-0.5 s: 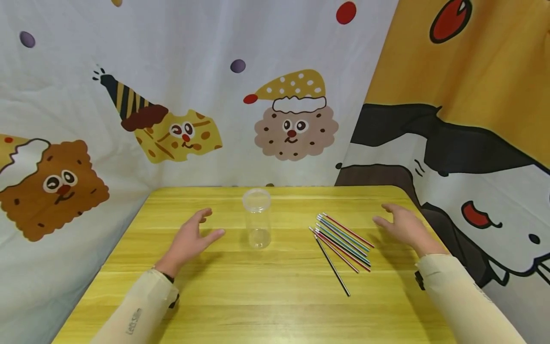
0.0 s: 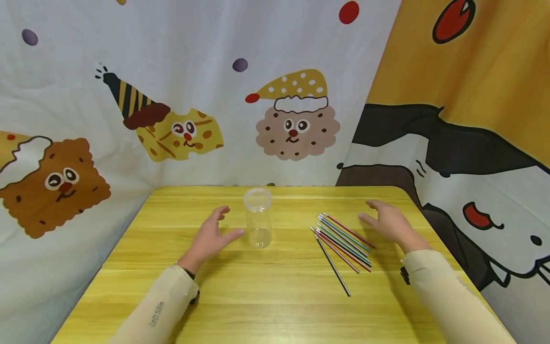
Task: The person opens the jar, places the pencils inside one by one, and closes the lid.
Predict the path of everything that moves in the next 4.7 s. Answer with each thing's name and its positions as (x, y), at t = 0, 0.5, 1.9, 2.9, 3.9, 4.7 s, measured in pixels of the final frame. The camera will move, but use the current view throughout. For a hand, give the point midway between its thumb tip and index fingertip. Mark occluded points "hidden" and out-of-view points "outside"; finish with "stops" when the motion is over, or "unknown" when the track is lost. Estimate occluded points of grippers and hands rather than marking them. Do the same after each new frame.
clear plastic jar: (259, 224) (259, 224) (259, 223) (262, 217) (270, 215) (270, 213)
translucent round jar lid: (258, 199) (258, 199) (257, 198) (266, 198) (286, 208) (293, 213)
left hand: (237, 220) (249, 218) (262, 217) (267, 215) (273, 218) (275, 218)
right hand: (365, 209) (354, 207) (334, 208) (324, 208) (295, 206) (293, 210)

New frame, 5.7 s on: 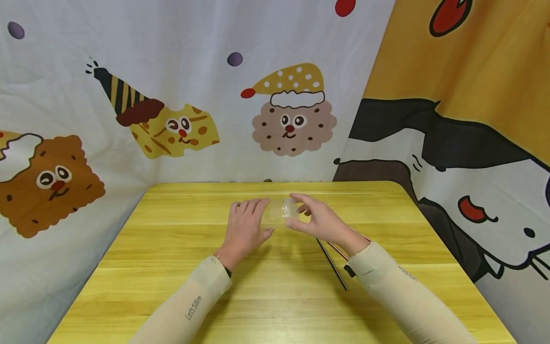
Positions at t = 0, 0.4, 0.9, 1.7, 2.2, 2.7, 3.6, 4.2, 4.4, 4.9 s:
translucent round jar lid: (290, 210) (292, 211) (292, 211) (291, 211) (290, 212) (291, 213) (295, 215) (310, 204) (315, 202) (333, 195)
right hand: (289, 209) (290, 211) (290, 210) (290, 208) (288, 209) (288, 212) (292, 215) (309, 204) (315, 201) (331, 194)

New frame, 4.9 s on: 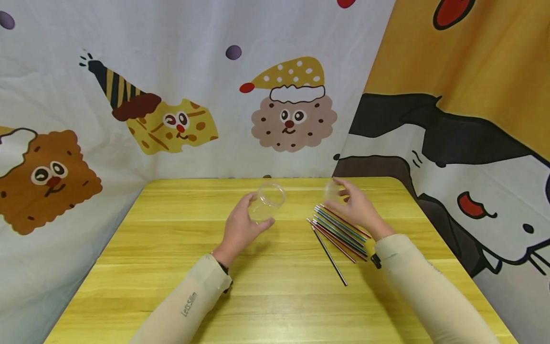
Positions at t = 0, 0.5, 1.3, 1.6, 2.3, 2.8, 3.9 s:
translucent round jar lid: (333, 192) (350, 193) (349, 204) stops
right hand: (331, 190) (349, 189) (349, 201) (349, 202) (338, 201) (318, 227) (314, 239)

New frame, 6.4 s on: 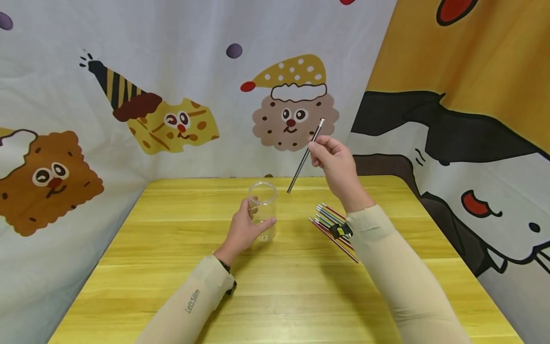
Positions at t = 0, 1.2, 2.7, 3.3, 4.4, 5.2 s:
black striped pencil: (306, 156) (278, 179) (264, 205) stops
right hand: (311, 145) (283, 152) (270, 181) (269, 183) (330, 204) (323, 229)

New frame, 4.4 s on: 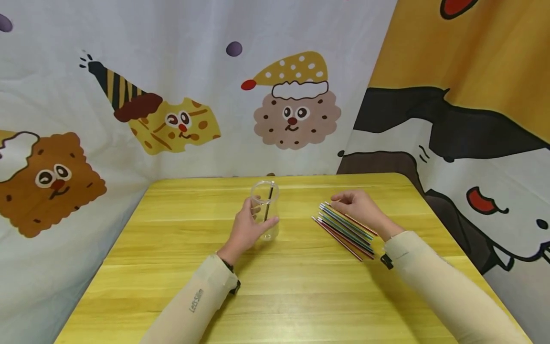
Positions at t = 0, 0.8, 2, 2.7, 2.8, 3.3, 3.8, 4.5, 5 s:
red striped pencil: (338, 240) (338, 240) (336, 240) (334, 241) (335, 241) (331, 240) (328, 240) (319, 214) (318, 194)
right hand: (333, 203) (326, 228) (328, 234) (330, 237) (329, 236) (322, 232) (323, 234) (318, 200) (328, 168)

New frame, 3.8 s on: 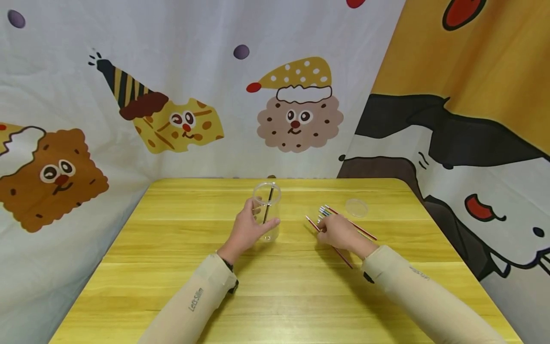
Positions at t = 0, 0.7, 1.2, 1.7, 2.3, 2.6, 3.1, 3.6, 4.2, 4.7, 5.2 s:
red striped pencil: (329, 243) (320, 216) (321, 196) (316, 168) (293, 170) (285, 178) (279, 189) (273, 201) (271, 206) stops
right hand: (323, 237) (319, 202) (331, 171) (333, 146) (305, 148) (294, 155) (285, 163) (280, 175) (278, 180) (276, 183) (276, 184)

